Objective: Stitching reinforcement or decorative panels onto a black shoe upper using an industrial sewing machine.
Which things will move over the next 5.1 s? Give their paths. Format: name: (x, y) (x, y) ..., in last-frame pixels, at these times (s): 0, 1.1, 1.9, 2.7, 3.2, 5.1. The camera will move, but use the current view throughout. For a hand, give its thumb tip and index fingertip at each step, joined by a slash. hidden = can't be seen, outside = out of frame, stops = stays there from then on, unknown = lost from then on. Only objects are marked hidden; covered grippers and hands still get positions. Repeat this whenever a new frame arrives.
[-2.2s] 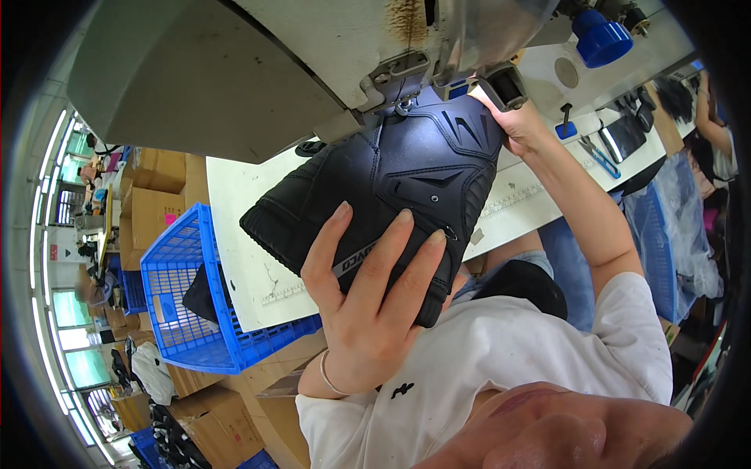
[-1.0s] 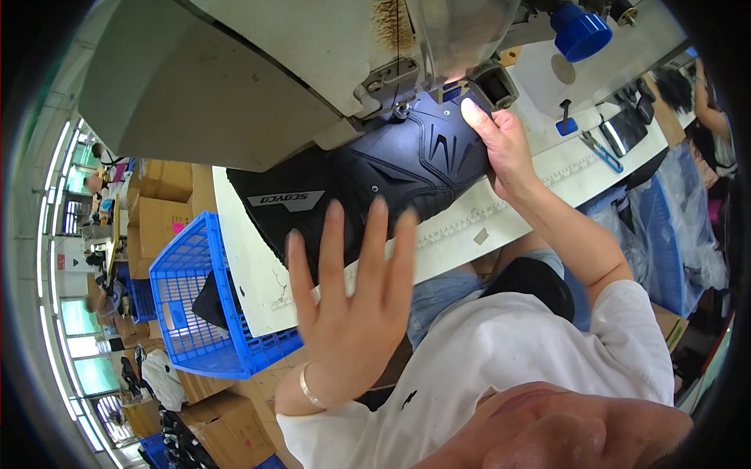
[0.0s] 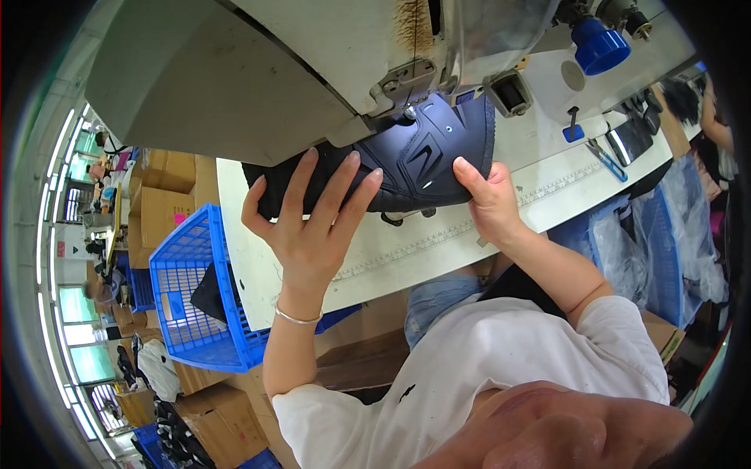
black boot upper with straps: (375, 158) (376, 157) (368, 170) (364, 178) (361, 181) (354, 210)
left hand: (361, 190)/(372, 180) (356, 185)/(377, 172) (391, 194)/(405, 173) (424, 181)/(425, 177) (435, 172)/(428, 175) (381, 238)/(383, 236)
right hand: (456, 161)/(442, 165) (456, 139)/(444, 136) (466, 114)/(458, 104) (466, 99)/(450, 81) (468, 93)/(447, 76) unknown

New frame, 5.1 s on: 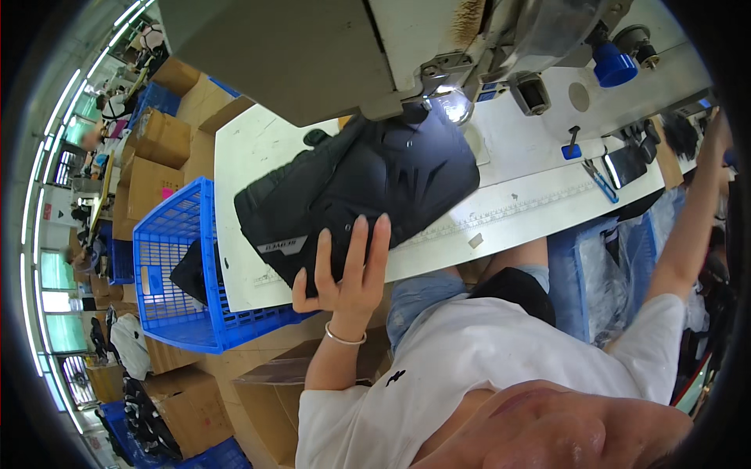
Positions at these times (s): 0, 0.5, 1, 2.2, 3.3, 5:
black boot upper with straps: (358, 193) (362, 210) (362, 204) (363, 186) (361, 142) (385, 292)
left hand: (381, 225)/(383, 223) (371, 256)/(375, 246) (382, 250)/(388, 233) (387, 227)/(388, 222) (337, 163)/(348, 131) (362, 179)/(379, 192)

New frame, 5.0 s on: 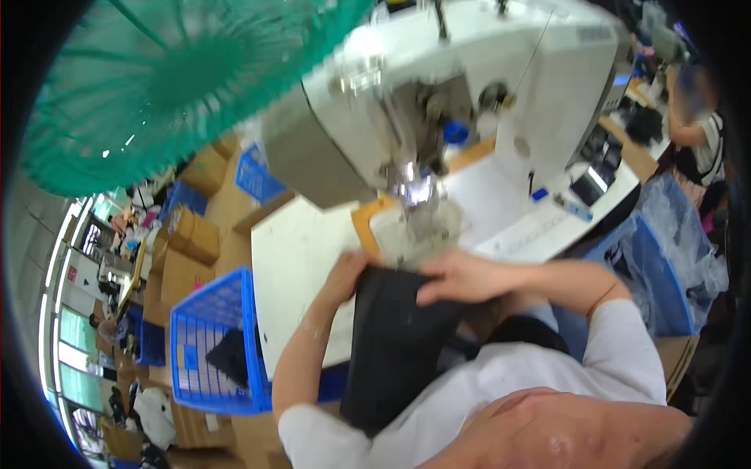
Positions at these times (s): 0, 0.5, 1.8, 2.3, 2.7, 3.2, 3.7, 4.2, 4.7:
black boot upper with straps: (397, 334) (402, 256) (371, 254) (377, 258) (380, 253) (378, 246) (385, 240) (389, 238) (393, 237)
left hand: (369, 251)/(384, 262) (369, 292)/(371, 245) (371, 274)/(383, 250) (359, 273)/(379, 243) (350, 267)/(377, 231) (339, 246)/(366, 214) (335, 237)/(361, 206) (330, 221)/(342, 211) (341, 224)/(343, 207)
right hand: (419, 300)/(429, 287) (420, 224)/(413, 226) (422, 238)/(414, 237) (444, 292)/(439, 295) (440, 279)/(439, 290) (432, 276)/(424, 278) (425, 261)/(417, 265) (416, 236)/(407, 241) (408, 220)/(402, 226)

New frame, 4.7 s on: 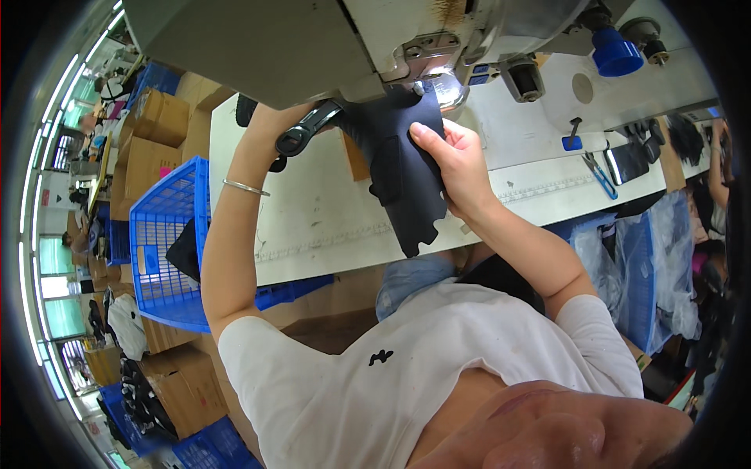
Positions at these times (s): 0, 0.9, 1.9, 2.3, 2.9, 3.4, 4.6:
black boot upper with straps: (387, 141) (251, 398) hidden hidden hidden hidden hidden
black boot upper with straps: hidden hidden (223, 255) (150, 243) (334, 259) (405, 241) (498, 234)
left hand: (319, 111)/(325, 89) (285, 403)/(257, 404) (223, 263)/(219, 270) (137, 243)/(134, 258) (243, 294)/(249, 283) (311, 284)/(310, 303) (451, 271)/(433, 286)
right hand: (416, 128)/(405, 133) (352, 217)/(344, 216) (281, 270)/(265, 258) (277, 261)/(263, 252) (374, 210)/(360, 191) (450, 217)/(437, 187) (664, 202)/(670, 135)

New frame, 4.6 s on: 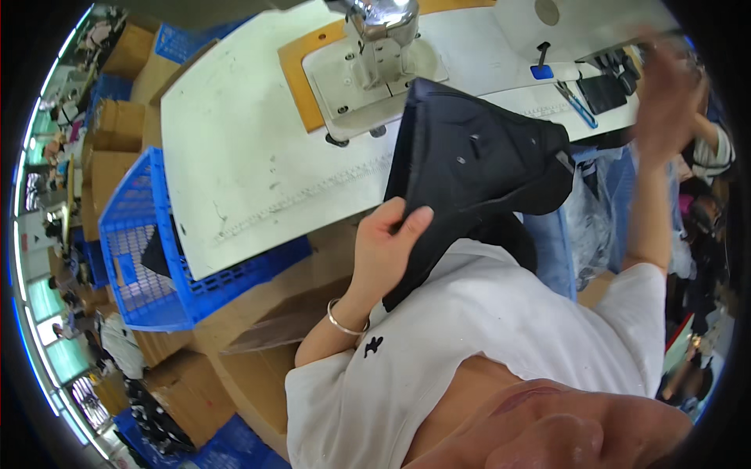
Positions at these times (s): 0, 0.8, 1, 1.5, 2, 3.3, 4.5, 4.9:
black boot upper with straps: (475, 164) (432, 232) (432, 224) (450, 231) (449, 204) (465, 165) (479, 177) (517, 163)
left hand: (429, 212)/(410, 232) (468, 219)/(469, 216) (447, 210)/(446, 176) (464, 224)/(492, 201) (426, 221)/(437, 205) (414, 143)/(425, 151) (468, 170)/(472, 161) (451, 148)/(462, 146)
right hand: (664, 94)/(654, 32) (491, 243)/(522, 214) (505, 191)/(526, 171) (484, 200)/(512, 181) (459, 160)/(486, 136) (428, 118)/(420, 107) (460, 117)/(445, 97) (459, 23)/(483, 52)

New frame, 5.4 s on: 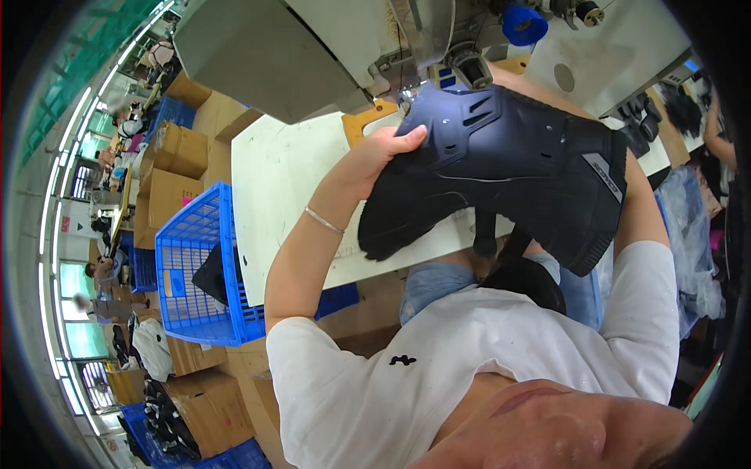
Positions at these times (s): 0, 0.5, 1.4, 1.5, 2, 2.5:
black boot upper with straps: (499, 164) (474, 154) (460, 138) (458, 140) (458, 141) (455, 149)
left hand: (426, 127)/(438, 136) (409, 111)/(425, 115) (412, 148)/(431, 144) (413, 145)/(430, 140) (402, 147)/(428, 128) (409, 138)/(440, 118)
right hand: (461, 59)/(469, 62) (542, 225)/(534, 178) (495, 24)/(486, 16) (495, 24)/(486, 15) (575, 68)/(579, 44) (491, 94)/(440, 95)

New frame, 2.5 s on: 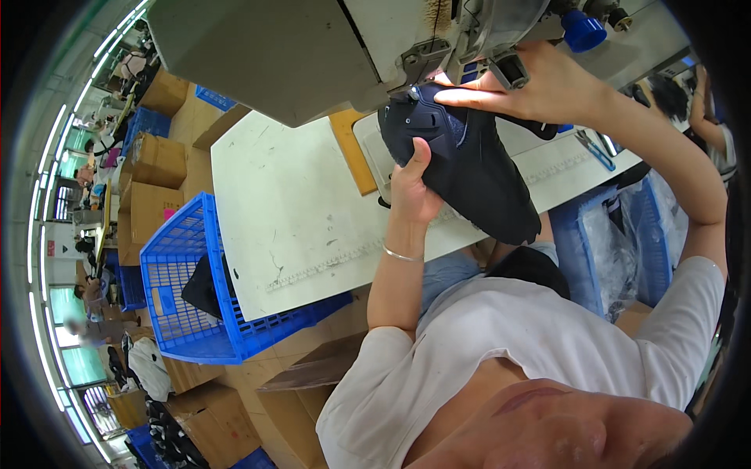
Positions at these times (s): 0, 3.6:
left hand: (412, 136)/(440, 113) (431, 144)/(418, 121)
right hand: (496, 88)/(446, 90) (506, 85)/(494, 77)

